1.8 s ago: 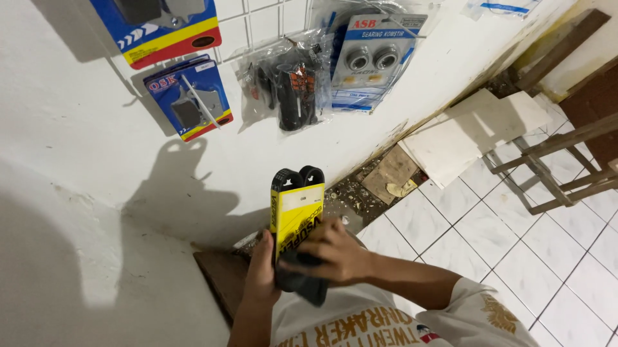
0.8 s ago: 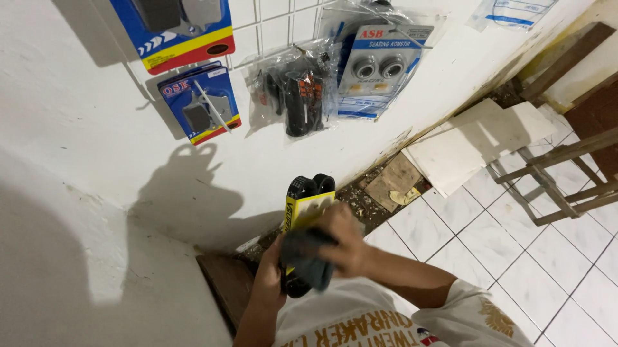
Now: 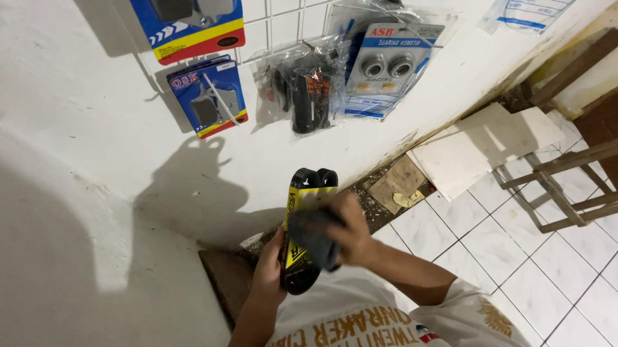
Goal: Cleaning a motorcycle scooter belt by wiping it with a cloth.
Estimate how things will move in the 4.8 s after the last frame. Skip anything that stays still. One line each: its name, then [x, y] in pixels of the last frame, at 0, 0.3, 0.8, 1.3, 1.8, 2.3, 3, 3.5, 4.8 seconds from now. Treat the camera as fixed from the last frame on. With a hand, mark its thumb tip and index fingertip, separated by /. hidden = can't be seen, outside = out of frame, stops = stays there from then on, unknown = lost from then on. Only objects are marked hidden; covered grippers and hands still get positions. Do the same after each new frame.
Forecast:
black scooter belt in yellow sleeve: [308, 231] [300, 229] [298, 227] [303, 228] [313, 234] [321, 241] [314, 239] [306, 237] [302, 239]
dark gray cloth: [315, 234] [300, 282] [308, 270] [323, 262] [343, 246] [366, 218] [352, 216] [333, 210] [320, 208]
left hand: [278, 231]/[301, 227] [270, 232]/[298, 225] [265, 234]/[293, 220] [271, 233]/[301, 222] [281, 237]/[307, 226] [288, 241]/[314, 233] [284, 241]/[308, 234] [278, 239]/[302, 231] [277, 240]/[297, 229]
right hand: [309, 248]/[306, 220] [299, 285]/[290, 273] [313, 277]/[309, 261] [318, 273]/[313, 249] [340, 264]/[346, 241] [354, 225]/[364, 200] [342, 225]/[354, 211] [319, 224]/[327, 199] [306, 218]/[319, 195]

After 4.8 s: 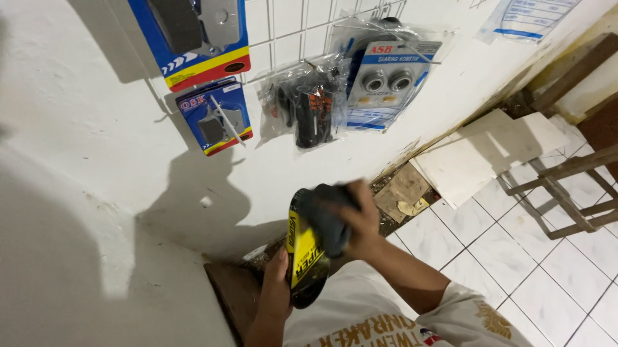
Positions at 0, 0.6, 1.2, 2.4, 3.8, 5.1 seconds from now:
black scooter belt in yellow sleeve: [308, 247] [321, 250] [315, 251] [301, 244] [303, 237] [315, 244]
dark gray cloth: [326, 216] [342, 225] [335, 245] [338, 214] [315, 266] [319, 269]
left hand: [283, 248]/[303, 237] [295, 250]/[316, 243] [285, 251]/[309, 243] [267, 243]/[297, 231] [269, 242]/[299, 229] [287, 248]/[312, 240]
right hand: [312, 226]/[325, 203] [326, 235]/[337, 216] [337, 260]/[337, 238] [328, 218]/[337, 200] [310, 274]/[310, 254] [313, 273]/[317, 255]

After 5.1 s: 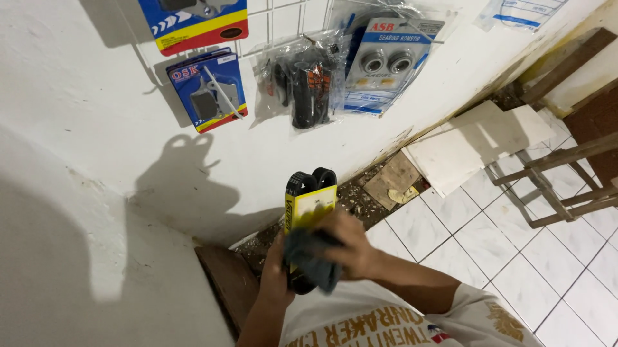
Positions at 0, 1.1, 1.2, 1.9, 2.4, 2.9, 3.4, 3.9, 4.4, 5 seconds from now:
black scooter belt in yellow sleeve: [307, 230] [305, 229] [307, 233] [297, 222] [276, 219] [292, 243] [307, 252] [326, 270] [331, 272] [328, 276]
dark gray cloth: [313, 255] [318, 228] [314, 233] [314, 192] [300, 224] [331, 212] [360, 210] [365, 213] [370, 211] [369, 218]
left hand: [279, 235]/[305, 227] [277, 233]/[296, 222] [281, 236]/[299, 220] [277, 229]/[292, 216] [270, 228]/[260, 207] [292, 260]/[273, 226] [300, 271]/[289, 229] [319, 284]/[315, 242] [319, 286]/[320, 243] [309, 284]/[311, 244]
right hand: [306, 259]/[311, 241] [315, 230]/[320, 207] [309, 241]/[307, 222] [303, 194]/[308, 174] [299, 232]/[294, 212] [317, 217]/[320, 197] [351, 206]/[339, 198] [353, 208]/[343, 205] [359, 197]/[349, 202] [358, 203]/[345, 206]

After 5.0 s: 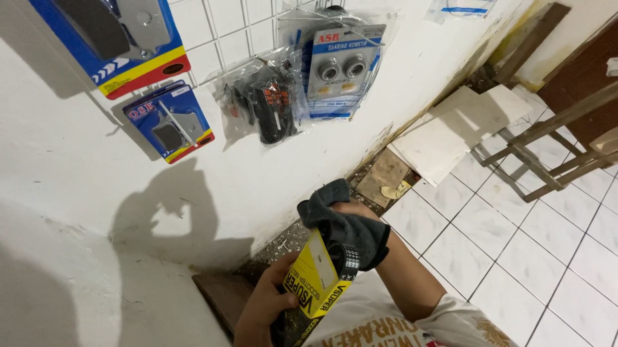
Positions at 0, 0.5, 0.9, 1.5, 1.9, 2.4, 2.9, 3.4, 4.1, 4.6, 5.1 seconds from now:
black scooter belt in yellow sleeve: [316, 286] [308, 291] [306, 288] [294, 250] [281, 237] [296, 248] [293, 263] [289, 267] [269, 244] [289, 251] [304, 256]
dark gray cloth: [346, 224] [343, 228] [337, 227] [346, 227] [314, 272] [341, 220] [346, 236] [343, 219] [304, 283] [316, 261] [341, 218]
left hand: [296, 297]/[298, 256] [288, 300]/[294, 262] [289, 298]/[295, 262] [283, 265]/[281, 243] [268, 250]/[271, 232] [281, 254]/[282, 229] [277, 268]/[273, 242] [272, 271]/[266, 242] [248, 251]/[256, 231] [272, 254]/[282, 233] [286, 263]/[291, 239]
right hand: [333, 210]/[321, 215] [336, 230]/[328, 213] [335, 234]/[325, 221] [347, 220]/[338, 207] [316, 288]/[304, 261] [325, 223]/[324, 211] [338, 242]/[329, 223] [334, 206]/[326, 200] [297, 285]/[290, 274] [305, 271]/[305, 248] [332, 225]/[329, 206]

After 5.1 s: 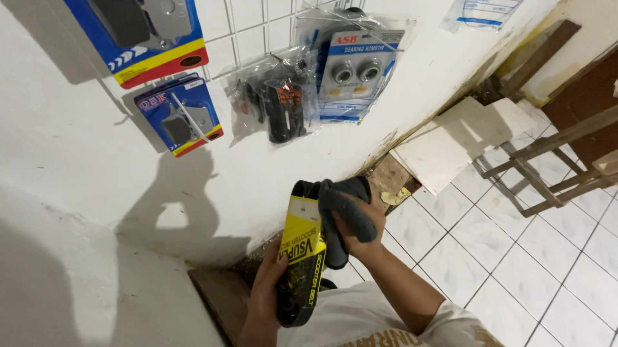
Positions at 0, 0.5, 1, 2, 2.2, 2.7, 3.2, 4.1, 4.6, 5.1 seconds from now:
black scooter belt in yellow sleeve: [302, 253] [304, 253] [291, 244] [296, 241] [285, 237] [278, 236] [284, 238] [282, 236] [286, 239] [277, 234]
dark gray cloth: [344, 216] [339, 264] [324, 301] [340, 213] [332, 204] [311, 218] [316, 208] [316, 219] [317, 200] [299, 236]
left hand: [284, 259]/[289, 235] [287, 257]/[295, 234] [270, 251]/[283, 227] [275, 251]/[278, 226] [268, 251]/[256, 227] [267, 261]/[247, 236] [272, 260]/[252, 235] [254, 263]/[253, 234] [259, 266]/[256, 238] [247, 257]/[246, 231]
right hand: [334, 222]/[332, 204] [334, 277]/[327, 249] [337, 310]/[313, 281] [330, 223]/[322, 201] [322, 200]/[320, 181] [298, 230]/[300, 206] [304, 222]/[306, 196] [304, 228]/[308, 203] [304, 204]/[307, 180] [290, 251]/[288, 225]

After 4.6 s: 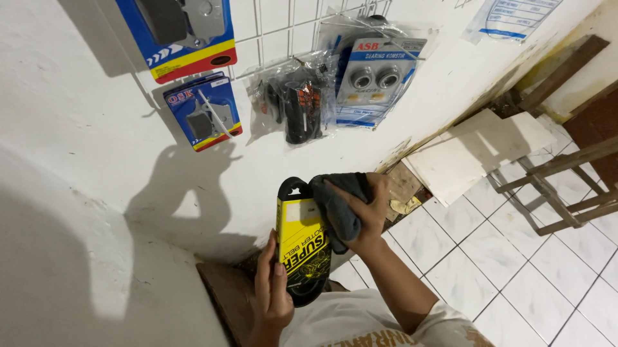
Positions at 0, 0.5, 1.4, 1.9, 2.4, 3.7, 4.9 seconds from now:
black scooter belt in yellow sleeve: [303, 241] [295, 236] [294, 237] [299, 239] [293, 234] [289, 236] [298, 238]
dark gray cloth: [339, 205] [318, 239] [323, 218] [333, 203] [319, 250] [298, 257] [305, 198]
left hand: [275, 266]/[274, 238] [265, 256]/[264, 231] [264, 257]/[264, 232] [269, 260]/[269, 235] [264, 257]/[262, 230] [253, 269]/[259, 231] [267, 267]/[270, 231]
right hand: [325, 208]/[331, 185] [308, 253]/[308, 228] [310, 224]/[314, 198] [318, 211]/[325, 185] [314, 256]/[312, 238] [296, 261]/[290, 241] [300, 210]/[298, 186]

